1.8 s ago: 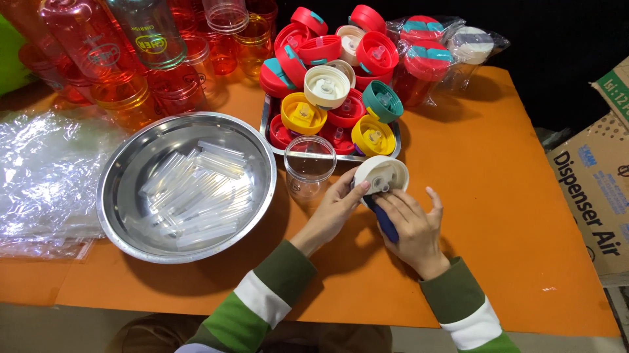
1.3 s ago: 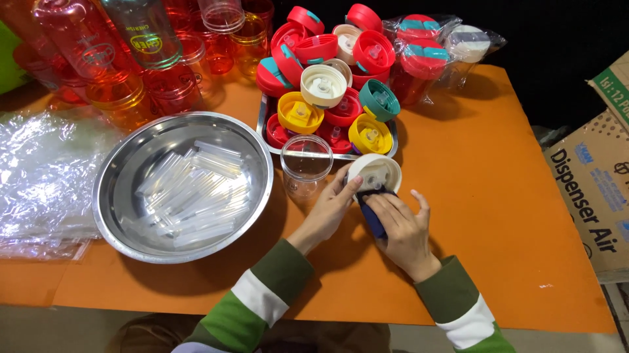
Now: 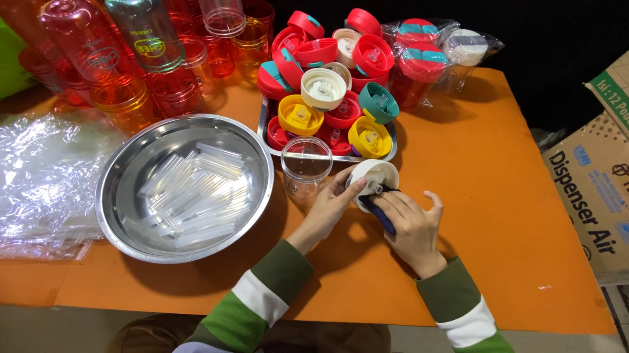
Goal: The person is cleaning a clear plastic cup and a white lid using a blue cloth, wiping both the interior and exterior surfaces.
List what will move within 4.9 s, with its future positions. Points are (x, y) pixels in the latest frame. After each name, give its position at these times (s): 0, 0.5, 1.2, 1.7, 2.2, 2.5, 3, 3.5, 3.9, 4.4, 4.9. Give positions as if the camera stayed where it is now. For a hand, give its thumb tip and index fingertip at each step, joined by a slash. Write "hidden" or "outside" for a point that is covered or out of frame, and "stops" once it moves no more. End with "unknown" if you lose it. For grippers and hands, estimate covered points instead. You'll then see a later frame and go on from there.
dark blue cloth: (380, 214) (377, 219) (381, 215) (377, 221) (373, 223) (381, 221) (384, 216) (385, 219) (379, 221) (371, 225) (407, 210)
left hand: (365, 182)/(362, 165) (367, 186)/(367, 167) (354, 173)/(362, 167) (352, 174)/(362, 167) (363, 181)/(372, 179) (360, 177)/(367, 172) (362, 182)/(373, 175) (362, 179)/(372, 173) (364, 179)/(372, 174) (362, 178)/(367, 176) (358, 176)/(370, 178)
right hand: (387, 219)/(375, 198) (375, 219)/(365, 202) (385, 221)/(369, 198) (377, 230)/(366, 205) (371, 221)/(365, 207) (377, 221)/(370, 202) (382, 221)/(374, 198) (384, 219)/(373, 199) (377, 225)/(369, 203) (377, 229)/(362, 207) (407, 225)/(392, 197)

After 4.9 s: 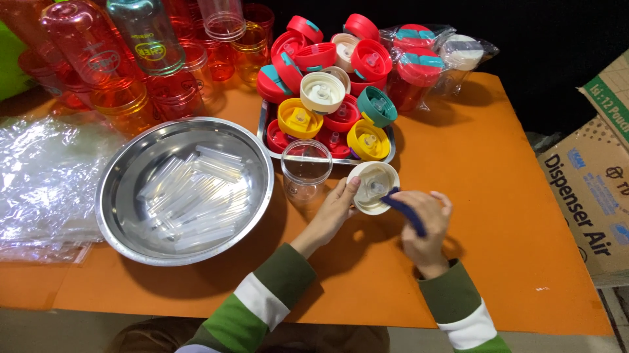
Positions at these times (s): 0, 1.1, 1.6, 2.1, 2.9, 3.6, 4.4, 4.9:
white plastic lid: (374, 187) (377, 191) (371, 186) (369, 186) (376, 182) (390, 209) (387, 198) (384, 193)
dark blue cloth: (406, 211) (380, 229) (385, 209) (408, 217) (444, 191) (413, 196) (400, 209) (414, 208)
left hand: (357, 177)/(369, 179) (364, 184)/(370, 185) (355, 177)/(367, 177) (352, 175)/(361, 176) (373, 197)/(367, 175) (390, 226)/(390, 198) (384, 218)/(381, 186) (365, 191)/(365, 161)
right hand: (405, 226)/(391, 198) (384, 229)/(364, 219) (387, 225)/(374, 194) (413, 223)/(396, 205) (445, 201)/(445, 172) (422, 197)/(397, 183) (408, 191)/(396, 190) (392, 210)/(406, 186)

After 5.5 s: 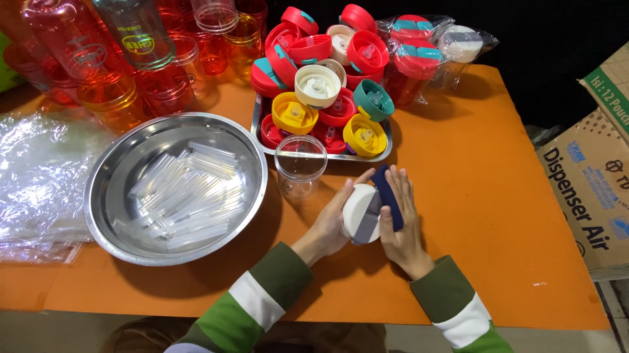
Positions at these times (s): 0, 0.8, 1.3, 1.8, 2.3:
white plastic lid: (362, 213) (366, 201) (362, 196) (369, 191) (358, 184)
dark blue cloth: (388, 196) (354, 220) (427, 177) (419, 180) (413, 182)
left hand: (349, 181)/(373, 169) (345, 177)/(366, 173) (380, 210)/(362, 173) (376, 210)/(388, 182) (368, 221)/(374, 194)
right hand: (386, 209)/(386, 173) (349, 237)/(346, 200) (445, 175)/(428, 166) (439, 176)/(420, 166) (425, 179)/(420, 179)

